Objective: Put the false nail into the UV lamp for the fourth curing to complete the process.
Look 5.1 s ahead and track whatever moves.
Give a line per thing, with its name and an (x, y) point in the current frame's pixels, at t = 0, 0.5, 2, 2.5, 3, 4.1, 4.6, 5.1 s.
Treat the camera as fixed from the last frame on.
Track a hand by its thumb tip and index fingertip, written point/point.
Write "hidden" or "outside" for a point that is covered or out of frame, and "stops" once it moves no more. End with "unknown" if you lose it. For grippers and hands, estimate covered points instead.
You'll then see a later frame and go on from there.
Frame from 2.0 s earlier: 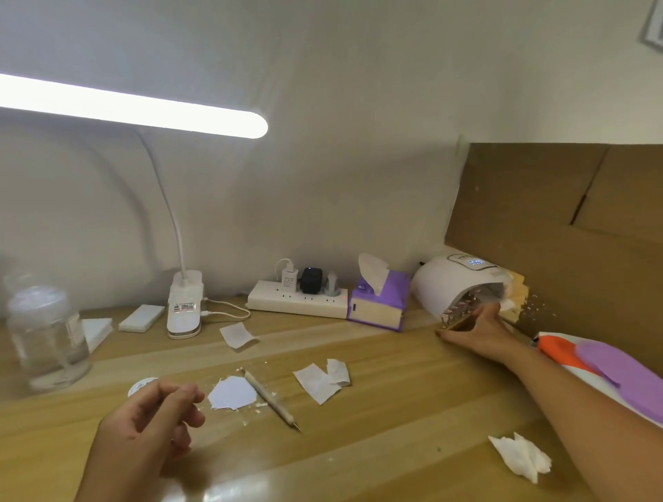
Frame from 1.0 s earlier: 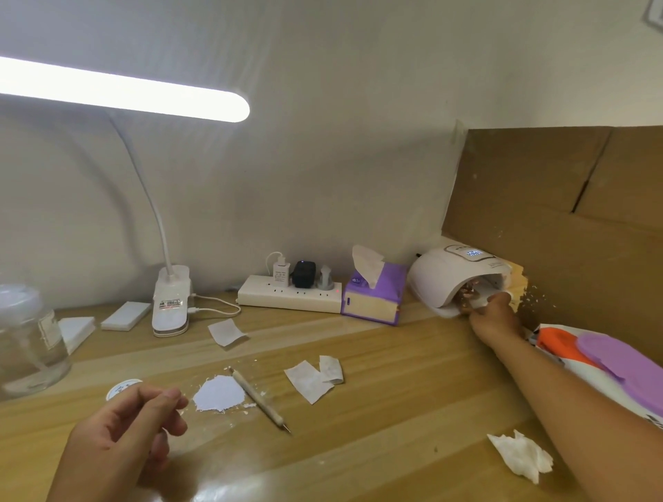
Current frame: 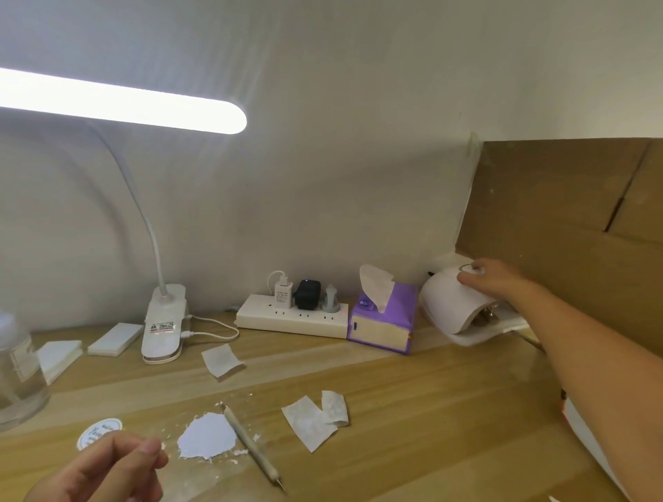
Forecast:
white dotting pen: (251, 446) (251, 446) hidden (274, 390) (280, 402) (301, 410) (303, 402) (267, 425)
left hand: (153, 453)/(166, 472) (163, 435)/(157, 480) unknown

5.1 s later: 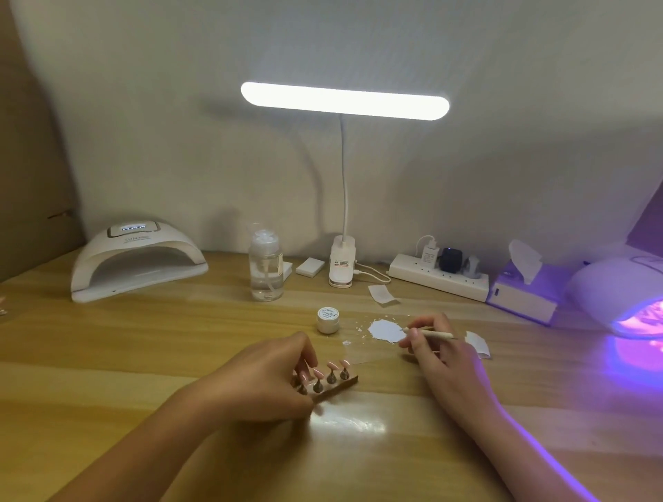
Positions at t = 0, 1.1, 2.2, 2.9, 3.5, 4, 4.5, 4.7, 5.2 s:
white dotting pen: (433, 333) (437, 314) (451, 350) (449, 351) (446, 334) (426, 338) (457, 354) (453, 356) (448, 357)
wooden strip holder with false nails: (321, 390) (350, 371) (360, 366) stops
pink false nail on metal peg: (318, 380) (349, 359) hidden hidden hidden hidden hidden hidden hidden
pink false nail on metal peg: (304, 382) (336, 354) hidden hidden hidden hidden hidden hidden hidden
left hand: (312, 401)/(322, 364) (335, 374)/(345, 355) (384, 364)/(384, 362) stops
right hand: (412, 330)/(410, 331) (419, 310)/(416, 313) (400, 342)/(416, 355) (400, 343)/(414, 355) (424, 314)/(412, 316) (401, 325)/(408, 333) (408, 329)/(421, 343) (407, 344)/(422, 355) (399, 349)/(417, 358)

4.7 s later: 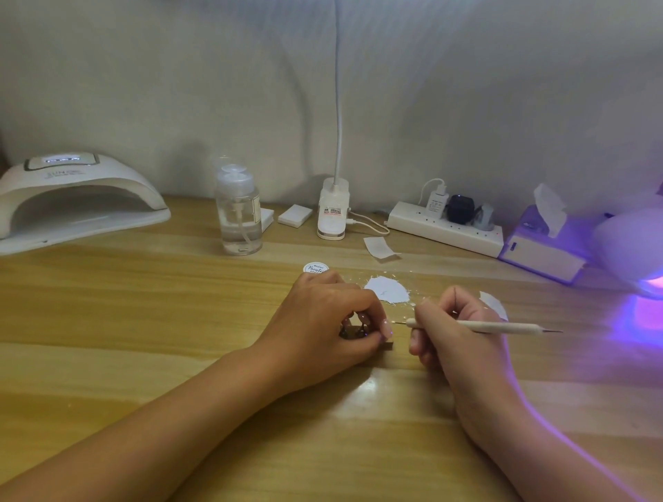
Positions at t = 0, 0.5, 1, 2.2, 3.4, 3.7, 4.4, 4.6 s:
white dotting pen: (477, 326) (471, 328) (473, 328) (475, 329) (432, 299) (436, 297) (451, 329) (445, 330)
left hand: (388, 334)/(387, 331) (389, 334)/(387, 331) (391, 334)/(387, 331) (388, 335)/(386, 330) (368, 331)/(368, 326) stops
right hand: (415, 309)/(437, 325) (406, 315)/(431, 328) (408, 312)/(434, 328) (412, 316)/(436, 335) (402, 290)/(411, 295) (409, 288)/(413, 293) (402, 307)/(420, 322) (398, 309)/(414, 322)

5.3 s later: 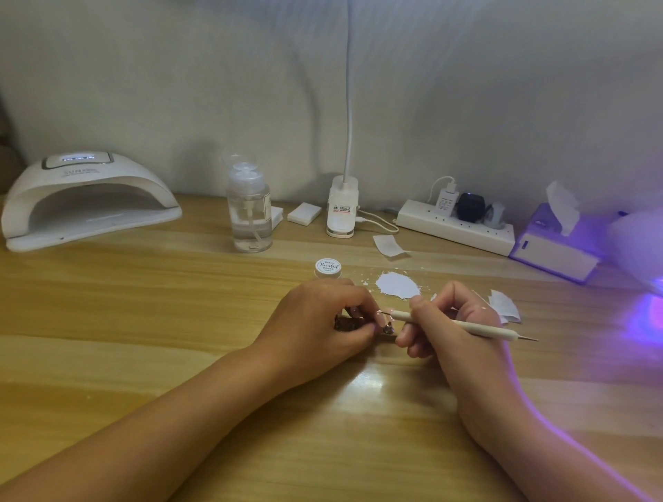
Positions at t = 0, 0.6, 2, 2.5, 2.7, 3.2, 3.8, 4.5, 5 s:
white dotting pen: (458, 325) (443, 302) (461, 326) (459, 326) (461, 326) (465, 328) (465, 339) (471, 336) (467, 307)
right hand: (410, 299)/(428, 318) (418, 284)/(429, 293) (405, 311)/(426, 324) (403, 309)/(425, 322) (405, 308)/(427, 322) (409, 308)/(428, 323) (393, 324)/(411, 332) (398, 312)/(421, 327) (427, 278)/(428, 279)

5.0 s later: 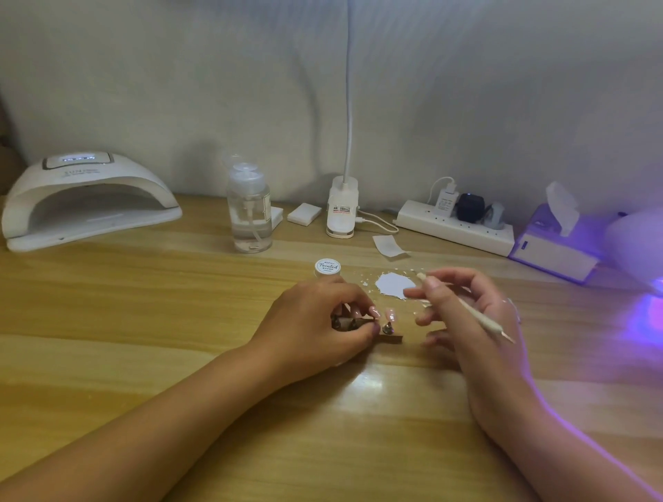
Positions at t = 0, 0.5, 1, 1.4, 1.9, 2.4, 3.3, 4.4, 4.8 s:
white dotting pen: (466, 307) (447, 299) (450, 296) (468, 310) (479, 314) (480, 313) (480, 321) (491, 320) (479, 323)
wooden strip holder with false nails: (356, 328) (359, 320) (345, 313) stops
pink false nail on metal peg: hidden (353, 305) (341, 297) (347, 298) (359, 302) (391, 348) stops
left hand: (380, 327)/(378, 314) (355, 326)/(360, 308) (346, 308)/(342, 298) (347, 307)/(347, 305) (362, 301)/(358, 299) (392, 359)/(394, 354) (404, 357)/(404, 354) stops
right hand: (426, 278)/(427, 279) (427, 280)/(436, 298) (437, 278)/(439, 289) (420, 285)/(426, 293) (433, 288)/(444, 299) (414, 293)/(438, 314) (416, 313)/(443, 331) (431, 307)/(462, 331) (420, 318)/(451, 336)

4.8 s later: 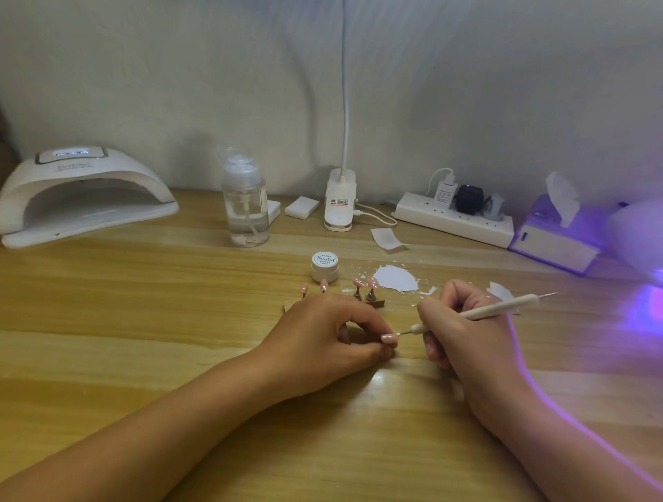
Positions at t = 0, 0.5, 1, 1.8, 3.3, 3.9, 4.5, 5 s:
white dotting pen: (477, 314) (479, 313) (520, 310) (505, 309) (498, 301) (466, 323) (473, 322) (472, 323)
pink false nail on metal peg: (388, 340) (389, 339) (379, 299) (344, 291) hidden (343, 286) stops
pink false nail on metal peg: (324, 286) (324, 286) (324, 286) (324, 286) (395, 333) (388, 334) stops
left hand: (397, 350)/(400, 344) (396, 349)/(397, 345) (378, 306)/(382, 299) (349, 295)/(353, 290) (396, 343)/(400, 335) (387, 346)/(386, 333) (388, 347)/(391, 332) (389, 347)/(392, 343)
right hand: (418, 310)/(449, 327) (422, 302)/(450, 323) (458, 283)/(480, 304) (446, 287)/(466, 314) (435, 269)/(454, 285) (404, 316)/(423, 329) (409, 311)/(431, 328) (408, 314)/(432, 329)

